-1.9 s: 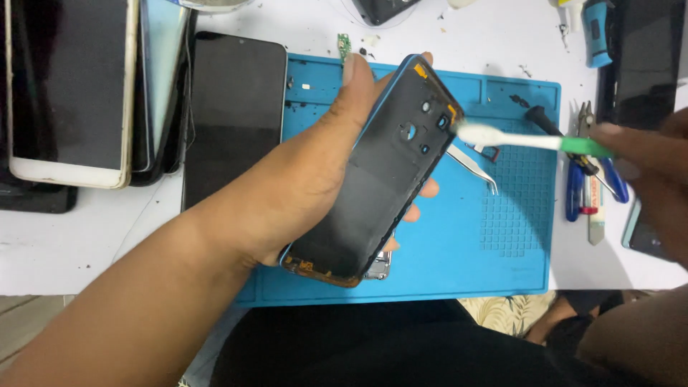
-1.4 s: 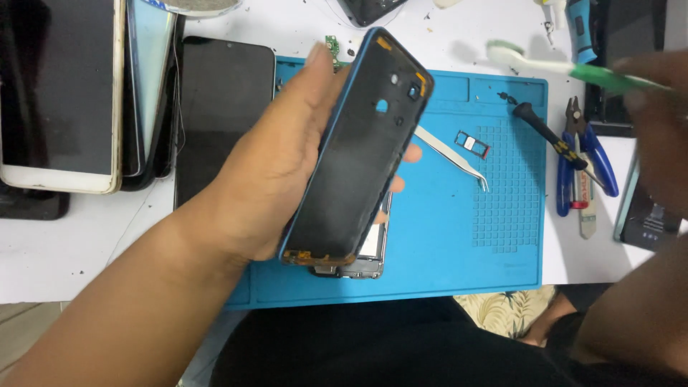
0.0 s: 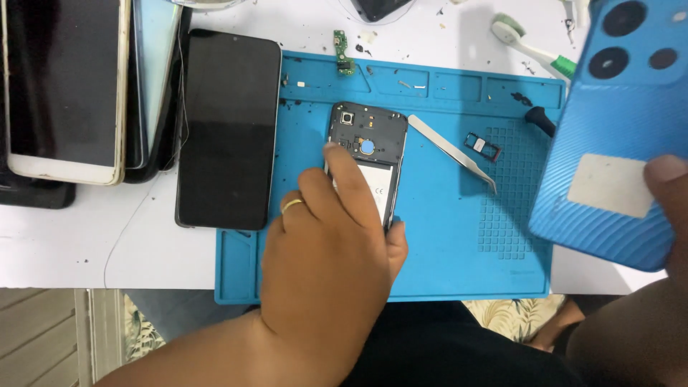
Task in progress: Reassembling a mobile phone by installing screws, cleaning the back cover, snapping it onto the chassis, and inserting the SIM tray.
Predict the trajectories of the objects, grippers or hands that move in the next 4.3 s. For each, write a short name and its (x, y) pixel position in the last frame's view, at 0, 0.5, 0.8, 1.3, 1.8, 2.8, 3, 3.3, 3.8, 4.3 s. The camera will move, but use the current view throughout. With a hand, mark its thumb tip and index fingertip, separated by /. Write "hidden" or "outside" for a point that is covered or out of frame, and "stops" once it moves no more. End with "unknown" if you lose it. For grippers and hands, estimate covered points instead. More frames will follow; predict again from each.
blue phone back cover: (621, 134) (534, 185) (473, 231) (443, 235) (459, 260) (465, 266) (456, 261) (454, 259) (422, 178) (477, 99)
Infinix phone chassis: (365, 172) (395, 193) (382, 234) (433, 238) (455, 265) (462, 267) (452, 262) (450, 260) (417, 180) (472, 90)
left hand: (395, 223)/(330, 150) (389, 220)/(370, 217) (362, 208)/(425, 167) (417, 258)/(434, 180) (447, 281)/(460, 208) (432, 257)/(465, 260) (421, 249)/(462, 246) (425, 250)/(462, 239) (386, 163)/(425, 169) (453, 62)/(416, 119)
right hand: (649, 158)/(647, 168) (560, 231)/(649, 75) (505, 274)/(555, 115) (467, 264)/(500, 139) (490, 193)/(494, 149) (532, 184)/(490, 170) (507, 181)/(488, 194) (500, 176)/(493, 209) (489, 179)/(454, 148) (519, 87)/(504, 74)

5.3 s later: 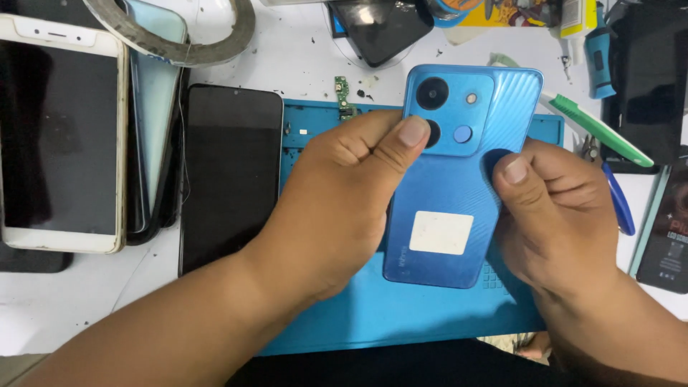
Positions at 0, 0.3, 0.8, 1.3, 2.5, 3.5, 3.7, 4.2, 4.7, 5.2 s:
blue phone back cover: (457, 177) (448, 149) (471, 89) (536, 49) (508, 99) (451, 167) (461, 163) (488, 194) (491, 197) (536, 147)
Infinix phone chassis: (457, 177) (448, 149) (471, 89) (536, 49) (508, 99) (453, 167) (463, 163) (488, 194) (491, 197) (534, 147)
left hand: (419, 121)/(385, 184) (400, 96)/(391, 152) (427, 126)/(436, 181) (467, 160)/(441, 228) (499, 220)/(483, 247) (485, 191)/(451, 154) (491, 187)/(458, 150) (495, 200)/(469, 161) (484, 192)/(480, 158) (497, 263)/(432, 282)
right hand: (508, 159)/(525, 213) (479, 187)/(466, 218) (478, 195)/(489, 240) (511, 170)/(504, 223) (520, 211)/(506, 264) (451, 263)/(479, 285) (452, 268)/(485, 288) (509, 232)/(508, 265) (524, 206)/(495, 234) (595, 122)/(504, 156)

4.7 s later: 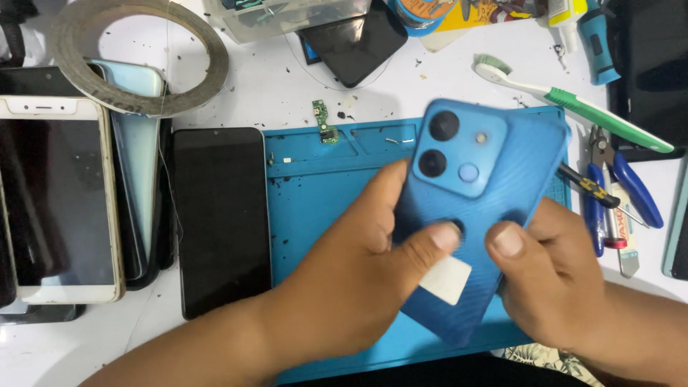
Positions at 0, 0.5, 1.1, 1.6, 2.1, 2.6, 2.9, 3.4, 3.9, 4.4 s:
blue phone back cover: (473, 218) (512, 163) (468, 220) (464, 237) (451, 249) (403, 222) (397, 232) (421, 247) (394, 225) (383, 221)
Infinix phone chassis: (473, 218) (509, 163) (466, 221) (464, 237) (451, 249) (403, 222) (399, 232) (421, 247) (396, 225) (386, 221)
left hand: (454, 222)/(458, 177) (478, 294)/(420, 312) (453, 282)/(413, 314) (421, 238)/(390, 285) (437, 245)/(402, 264) (387, 157)/(398, 144) (396, 158)/(408, 160) (450, 215)/(435, 167) (403, 175)/(404, 137) (383, 159)/(401, 133)
right hand: (510, 225)/(487, 252) (575, 130)/(485, 172) (515, 159)/(455, 196) (514, 197)/(435, 207) (470, 246)/(480, 276) (507, 254)/(440, 280) (468, 272)/(431, 298) (502, 230)/(474, 257) (622, 144)/(569, 154) (490, 203)/(492, 176)

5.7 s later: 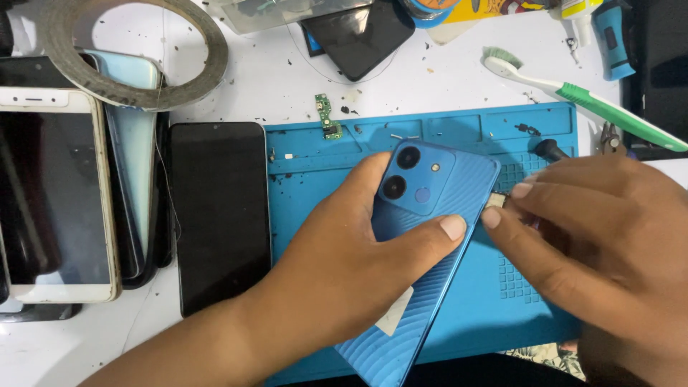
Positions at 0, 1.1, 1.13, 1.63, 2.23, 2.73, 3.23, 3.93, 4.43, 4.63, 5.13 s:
blue phone back cover: (417, 258) (406, 300) (403, 300) (390, 299) (384, 287) (393, 294) (400, 284) (390, 261) (366, 270) (378, 269) (375, 263)
Infinix phone chassis: (417, 258) (412, 303) (409, 303) (394, 299) (388, 287) (397, 295) (404, 285) (394, 262) (399, 244) (405, 252) (402, 251)
white charging cable: hidden hidden hidden hidden hidden hidden hidden (475, 346) outside outside (476, 363)
left hand: (457, 216)/(425, 170) (469, 234)/(503, 239) (471, 237)/(505, 245) (467, 266)/(479, 232) (460, 244)/(467, 209) (465, 253)/(463, 248) (468, 240)/(425, 274) (456, 229)/(466, 204) (345, 171)/(435, 184) (350, 174)/(421, 211) (347, 174)/(425, 214)
right hand: (516, 256)/(480, 213) (491, 227)/(494, 211) (491, 229)/(494, 214) (507, 277)/(521, 224) outside (578, 358)/(593, 376) (486, 343)/(480, 313) (485, 364)/(480, 354) outside outside/(481, 386) (488, 380)/(448, 386)

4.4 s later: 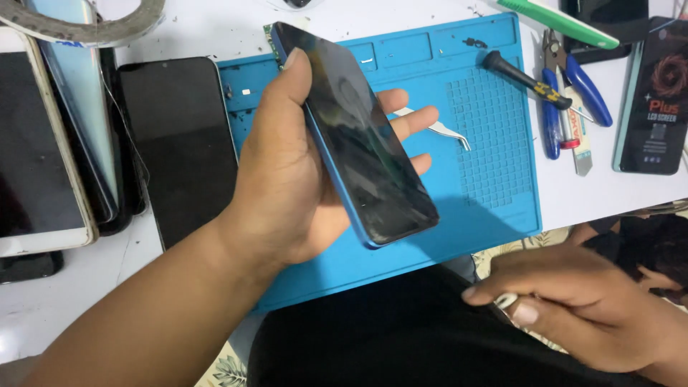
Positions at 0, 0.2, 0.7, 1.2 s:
blue phone back cover: (331, 167) (339, 157) (337, 156) (335, 134)
Infinix phone chassis: (358, 138) (361, 137) (360, 139) (341, 123)
white charging cable: (505, 301) (478, 260) (437, 234) (444, 215)
left hand: (293, 61)/(385, 80) (299, 62)/(372, 98) (296, 64)/(377, 105) (285, 63)/(303, 66)
right hand: (510, 304)/(466, 292) (483, 266)/(446, 260) (447, 243)/(417, 261) (447, 228)/(443, 211)

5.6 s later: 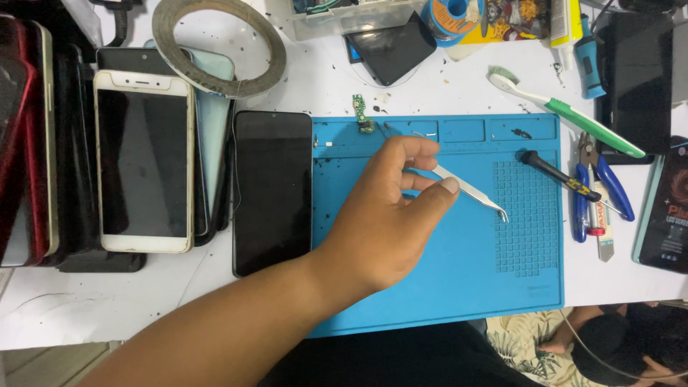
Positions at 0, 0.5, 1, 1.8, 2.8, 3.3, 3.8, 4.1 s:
black phone with loose screen: (634, 86) (634, 86) (634, 86) (649, 83) (461, 257) (487, 241) (602, 264) (552, 242)
left hand: (451, 181)/(438, 156) (451, 183)/(438, 155) (451, 182)/(436, 155) (450, 180)/(436, 152) (398, 134)/(395, 106) (402, 137)/(398, 108) (426, 151)/(420, 119) (455, 179)/(442, 145)

